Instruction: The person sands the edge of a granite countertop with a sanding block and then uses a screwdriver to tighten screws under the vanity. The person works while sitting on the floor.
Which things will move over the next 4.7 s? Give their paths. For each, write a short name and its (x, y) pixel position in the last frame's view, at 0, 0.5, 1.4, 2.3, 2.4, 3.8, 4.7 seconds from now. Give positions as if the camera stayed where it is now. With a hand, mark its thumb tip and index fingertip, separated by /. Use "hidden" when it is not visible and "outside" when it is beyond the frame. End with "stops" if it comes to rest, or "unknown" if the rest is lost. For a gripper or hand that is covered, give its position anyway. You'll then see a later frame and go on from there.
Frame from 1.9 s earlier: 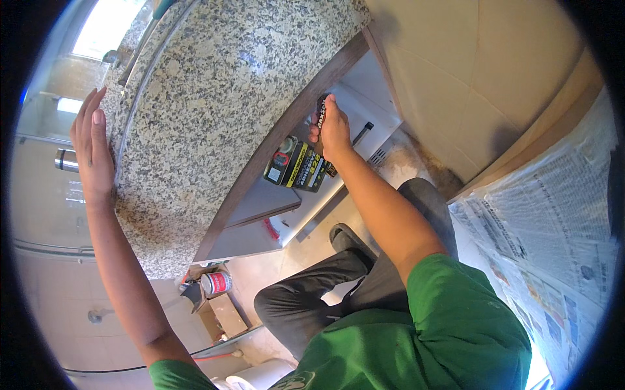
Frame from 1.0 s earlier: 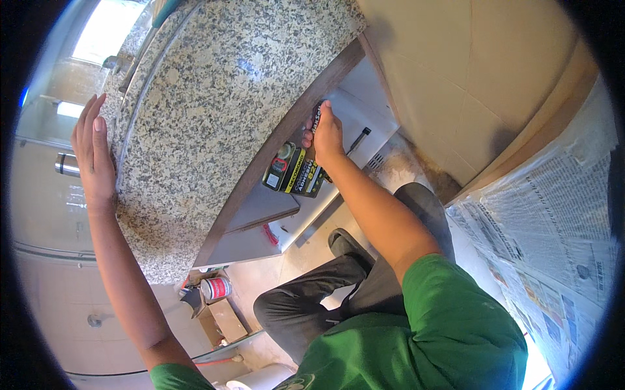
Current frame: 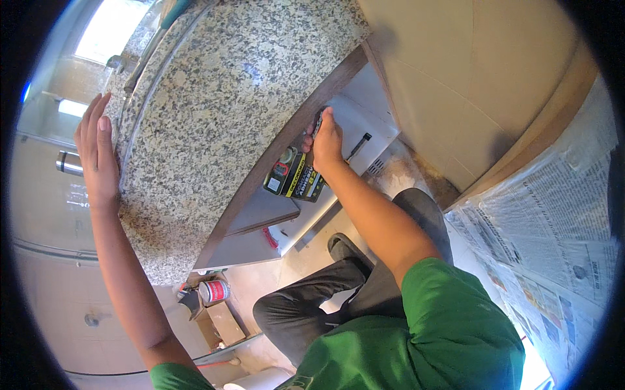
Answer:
brown MaxSell sanding block: (317, 127) (317, 126) (324, 122) (334, 126) (334, 127) (336, 123) (329, 123)
right hand: (330, 107)/(315, 123) (332, 105)/(315, 120) (338, 99)/(323, 113) (325, 115)/(327, 107) (324, 116)/(326, 107) (329, 109)/(329, 102) (338, 99)/(327, 110)

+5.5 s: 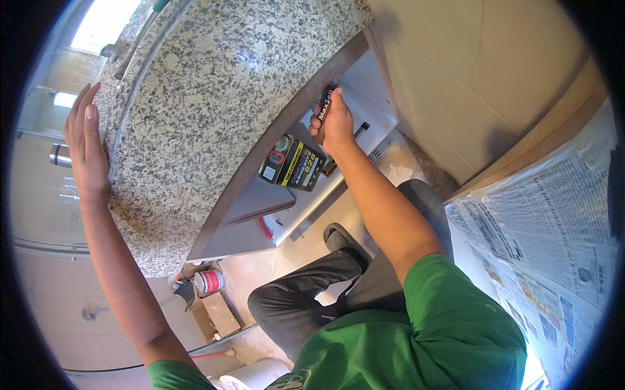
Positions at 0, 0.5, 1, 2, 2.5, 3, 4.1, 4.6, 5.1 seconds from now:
brown MaxSell sanding block: (324, 110) (320, 109) (322, 108) (325, 104) (326, 105) (324, 103) (329, 100) stops
right hand: (339, 88)/(322, 102) (335, 86)/(319, 98) (337, 89)/(320, 102) (341, 83)/(324, 94) (341, 82)/(323, 92) (340, 79)/(323, 90) (346, 77)/(328, 88) (345, 76)/(328, 87) (351, 76)/(334, 87)

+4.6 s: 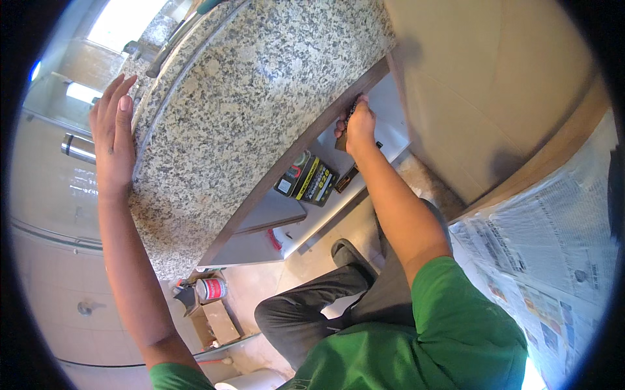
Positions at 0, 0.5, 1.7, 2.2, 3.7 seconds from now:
brown MaxSell sanding block: (350, 117) (350, 119) (354, 117) (352, 114) (369, 120)
right hand: (364, 97)/(348, 106) (369, 97)/(353, 107) (374, 95)/(355, 104) (369, 90)/(351, 100) (365, 103)/(364, 100)

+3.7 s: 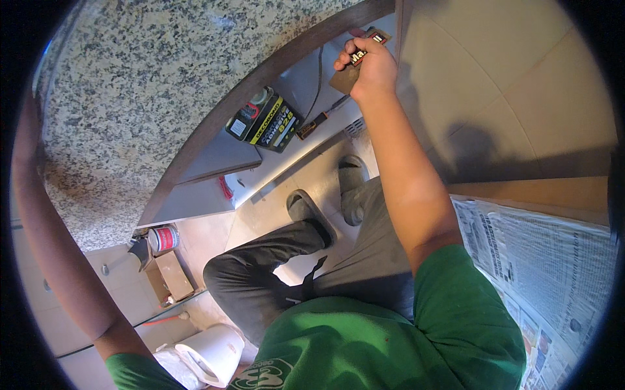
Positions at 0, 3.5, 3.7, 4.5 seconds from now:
brown MaxSell sanding block: (357, 60) (340, 53) (341, 50) (338, 48)
right hand: (357, 39)/(356, 37) (365, 32)/(341, 41) (367, 30)/(343, 38) (364, 26)/(339, 33)

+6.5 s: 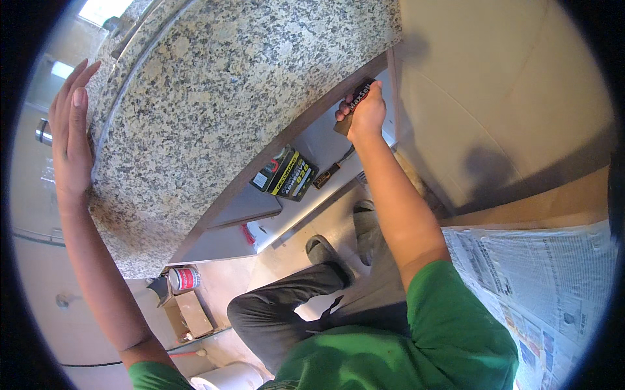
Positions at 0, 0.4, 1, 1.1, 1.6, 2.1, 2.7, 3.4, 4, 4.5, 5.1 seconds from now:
brown MaxSell sanding block: (356, 103) (353, 100) (361, 102) (360, 102) (357, 96) (363, 102) (366, 99) (367, 100) (365, 95) stops
left hand: (82, 91)/(92, 66) (84, 92)/(95, 66) (85, 91)/(94, 66) (86, 93)/(96, 67) (86, 93)/(98, 68) (254, 203)/(243, 141) (351, 115)/(344, 129) (356, 106)/(364, 113) (351, 100)/(357, 101) (354, 102)/(359, 103) (356, 104)/(362, 104)
right hand: (378, 82)/(356, 89) (375, 75)/(353, 84) (383, 79)/(361, 88) (383, 79)/(360, 87) (378, 74)/(355, 79) (379, 80)/(360, 86) (382, 80)/(363, 85) (383, 84)/(364, 86) (382, 76)/(361, 80) (383, 77)/(363, 76) (384, 77)/(365, 82)

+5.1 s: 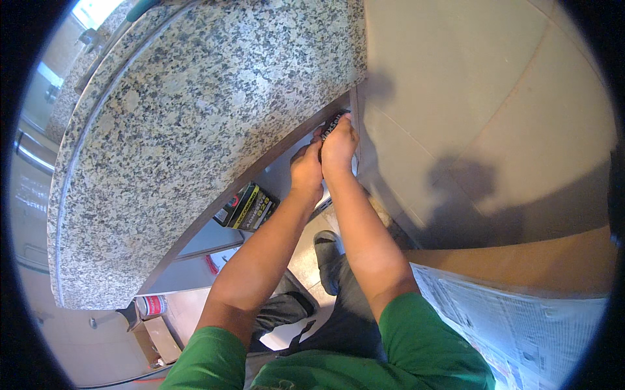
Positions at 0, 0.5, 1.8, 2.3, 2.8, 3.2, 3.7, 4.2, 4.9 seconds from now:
brown MaxSell sanding block: (330, 130) (328, 124) (334, 123) (338, 125) (338, 124) (344, 139) (335, 144) (281, 218) (261, 314)
thin brown strip of edge trim: hidden hidden hidden hidden hidden (335, 122) hidden hidden (246, 316)
left hand: (316, 140)/(323, 139) (317, 137)/(323, 135) (323, 130)/(329, 134) (327, 135)/(334, 135) (326, 132)/(334, 137) (313, 158)/(320, 173) (275, 268)/(282, 278) (277, 279)/(274, 276) (245, 315)/(238, 309)
right hand: (346, 113)/(327, 118) (346, 110)/(327, 117) (348, 111)/(331, 110) (353, 110)/(337, 114) (354, 108)/(336, 109) (347, 117)/(344, 120) (333, 128)/(336, 125) (269, 200)/(272, 205) (246, 312)/(242, 303)

